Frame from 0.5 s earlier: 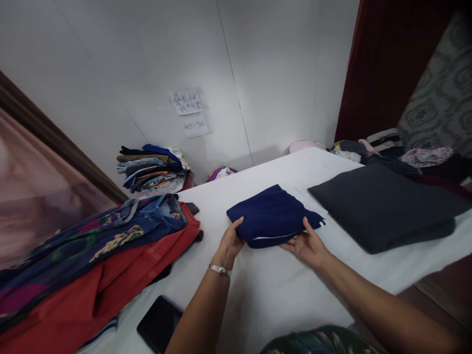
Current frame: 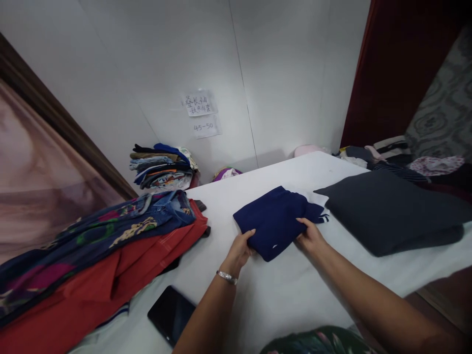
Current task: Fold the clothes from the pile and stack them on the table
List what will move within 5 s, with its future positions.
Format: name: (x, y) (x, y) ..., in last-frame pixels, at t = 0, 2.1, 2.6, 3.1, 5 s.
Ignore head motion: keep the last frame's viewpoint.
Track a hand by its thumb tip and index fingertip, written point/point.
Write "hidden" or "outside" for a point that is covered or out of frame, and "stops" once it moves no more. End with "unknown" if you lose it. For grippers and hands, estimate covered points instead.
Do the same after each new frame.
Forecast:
folded navy and white garment: (278, 219) hidden hidden hidden (286, 186)
left hand: (255, 228)/(255, 226) (266, 244)/(264, 251) (265, 245)/(264, 250) (266, 243)/(264, 250) (256, 244)/(259, 243)

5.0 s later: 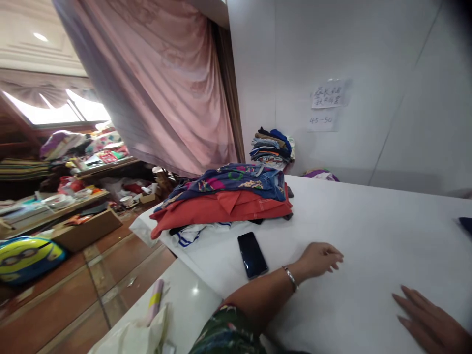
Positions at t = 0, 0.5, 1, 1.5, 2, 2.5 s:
patterned blue denim shirt: (229, 183) (229, 183) (221, 179) (223, 168) (296, 193) (354, 256)
left hand: (340, 258)/(343, 259) (257, 192)/(258, 182) (258, 179)/(255, 182) (252, 137)/(250, 143) (380, 156)/(362, 160) outside

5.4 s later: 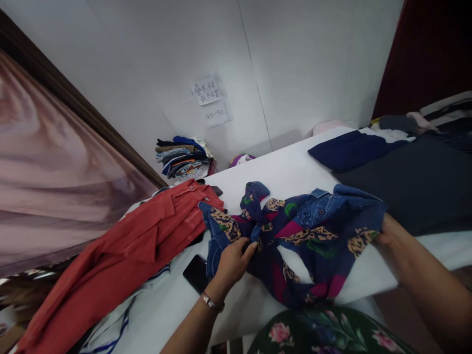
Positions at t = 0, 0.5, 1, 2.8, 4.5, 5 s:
patterned blue denim shirt: (295, 241) (297, 241) (298, 234) (304, 187) (305, 220) (307, 220)
left hand: (254, 244)/(253, 246) (280, 199)/(271, 203) (270, 187)/(270, 193) (186, 108)/(177, 105) (231, 248)/(235, 248) (230, 254)/(232, 251)
right hand: (353, 202)/(349, 204) (386, 198)/(383, 202) (384, 216)/(376, 198) unknown

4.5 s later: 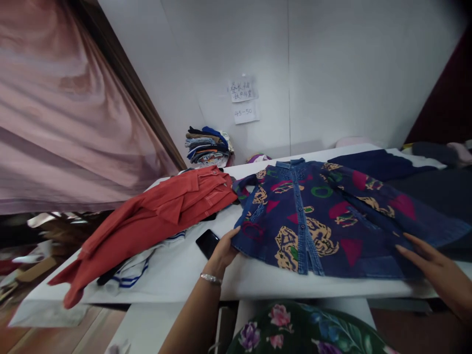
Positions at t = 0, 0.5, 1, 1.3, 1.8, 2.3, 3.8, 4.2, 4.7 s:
patterned blue denim shirt: (313, 218) (315, 218) (313, 220) (309, 216) (304, 219) (297, 213) hidden (322, 223) (323, 222)
left hand: (241, 227)/(244, 228) (240, 231)/(241, 230) (248, 228)/(247, 234) (247, 233)/(243, 237) (247, 199)/(245, 202) (201, 163)/(206, 162) (276, 202)/(274, 198) (344, 164)/(351, 171) (335, 134)/(338, 137)
right hand: (402, 245)/(399, 232) (416, 253)/(406, 238) unknown

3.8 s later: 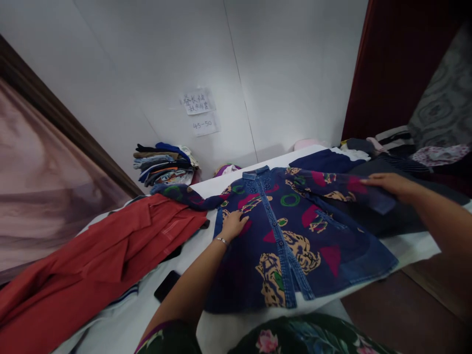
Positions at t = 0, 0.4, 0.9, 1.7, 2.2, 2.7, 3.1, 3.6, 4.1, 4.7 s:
patterned blue denim shirt: hidden (293, 234) (296, 230) (302, 225) (292, 227) (262, 241) (261, 240) (275, 238) stops
left hand: (249, 217)/(247, 213) (301, 172)/(308, 177) (289, 143)/(292, 145) (288, 121)/(292, 122) unknown

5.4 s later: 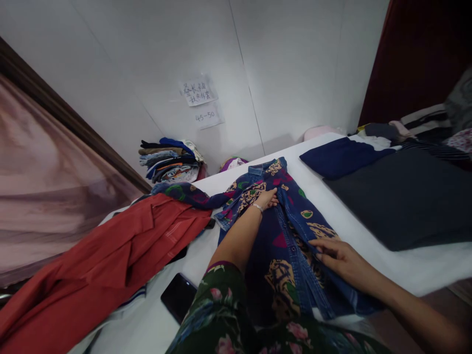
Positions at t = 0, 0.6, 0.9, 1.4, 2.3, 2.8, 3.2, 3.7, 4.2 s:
patterned blue denim shirt: (280, 236) (277, 235) (272, 235) (273, 238) stops
left hand: (279, 189)/(278, 196) (276, 192)/(271, 188) (286, 201)/(281, 190) (308, 222)/(300, 210) (304, 221)/(297, 210) (305, 222)/(297, 211) (305, 222)/(297, 210) (302, 218)/(299, 213) (232, 207)/(234, 205)
right hand: (317, 252)/(306, 244) (317, 264)/(306, 257) (327, 268)/(317, 244) (352, 278)/(339, 257) (309, 245)/(309, 226) (283, 186)/(283, 180) (275, 185)/(279, 179) (280, 188)/(282, 181) (279, 188)/(281, 180)

